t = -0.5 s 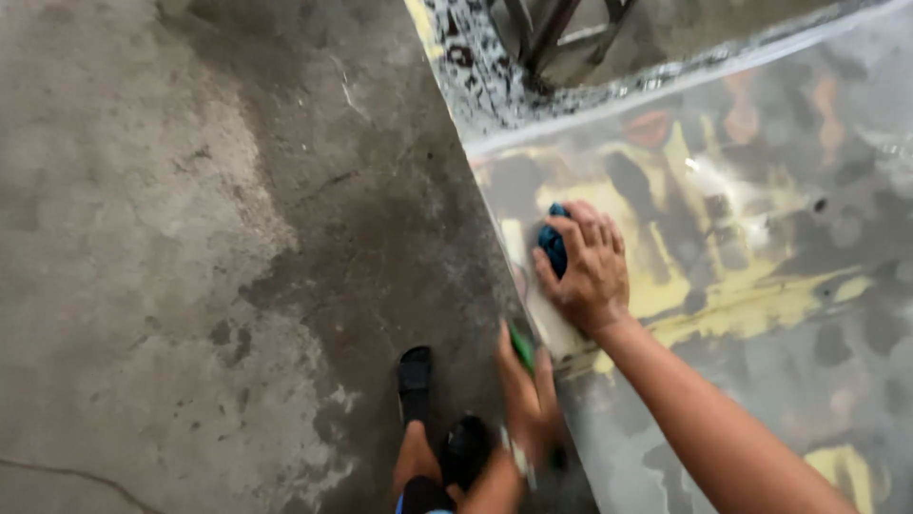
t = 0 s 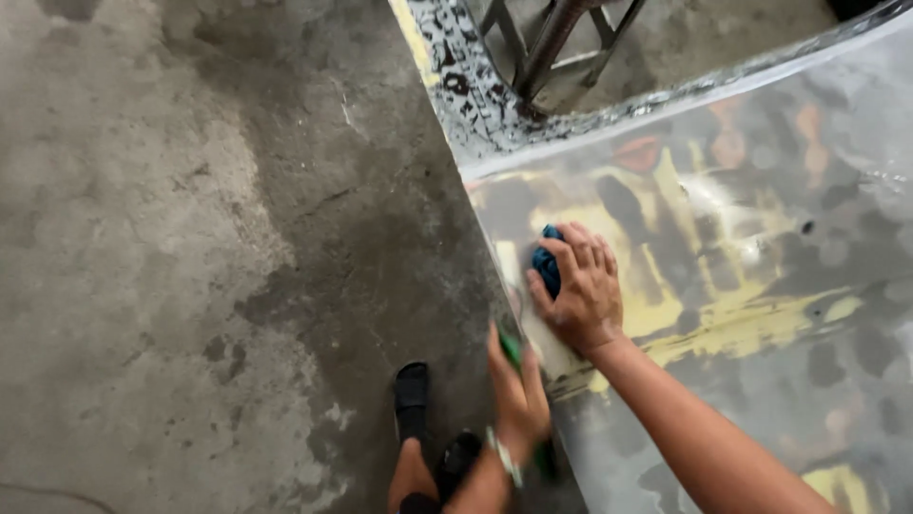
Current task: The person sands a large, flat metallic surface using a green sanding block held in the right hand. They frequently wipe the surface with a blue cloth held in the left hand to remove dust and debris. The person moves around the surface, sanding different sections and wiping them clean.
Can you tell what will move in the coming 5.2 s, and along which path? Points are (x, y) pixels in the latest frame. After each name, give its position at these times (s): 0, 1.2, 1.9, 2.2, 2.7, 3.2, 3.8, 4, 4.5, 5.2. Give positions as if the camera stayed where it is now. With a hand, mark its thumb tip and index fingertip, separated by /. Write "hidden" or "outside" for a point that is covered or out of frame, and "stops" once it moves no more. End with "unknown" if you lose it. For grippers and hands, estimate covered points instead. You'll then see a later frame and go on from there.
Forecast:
long green sanding block: (529, 403) (485, 288) (476, 262) (476, 262) (492, 296) (487, 290) (497, 319) (521, 430) (486, 397) (495, 391)
blue cloth: (551, 264) (546, 264) (549, 269) (553, 266) (553, 269) (554, 268) (550, 263) (552, 270) (532, 342) (500, 239)
left hand: (524, 342)/(492, 315) (475, 235)/(453, 219) (467, 215)/(446, 194) (467, 211)/(443, 197) (475, 226)/(451, 207) (473, 223)/(454, 209) (491, 271)/(466, 250) (518, 377)/(501, 356) (473, 346)/(469, 330) (469, 310)/(486, 308)
right hand: (534, 274)/(548, 240) (532, 278)/(545, 243) (532, 277)/(545, 242) (533, 279)/(546, 243) (534, 281)/(547, 246) (535, 278)/(547, 243) (533, 276)/(546, 238) (537, 282)/(547, 242) (503, 370)/(483, 315) (467, 285)/(451, 255)

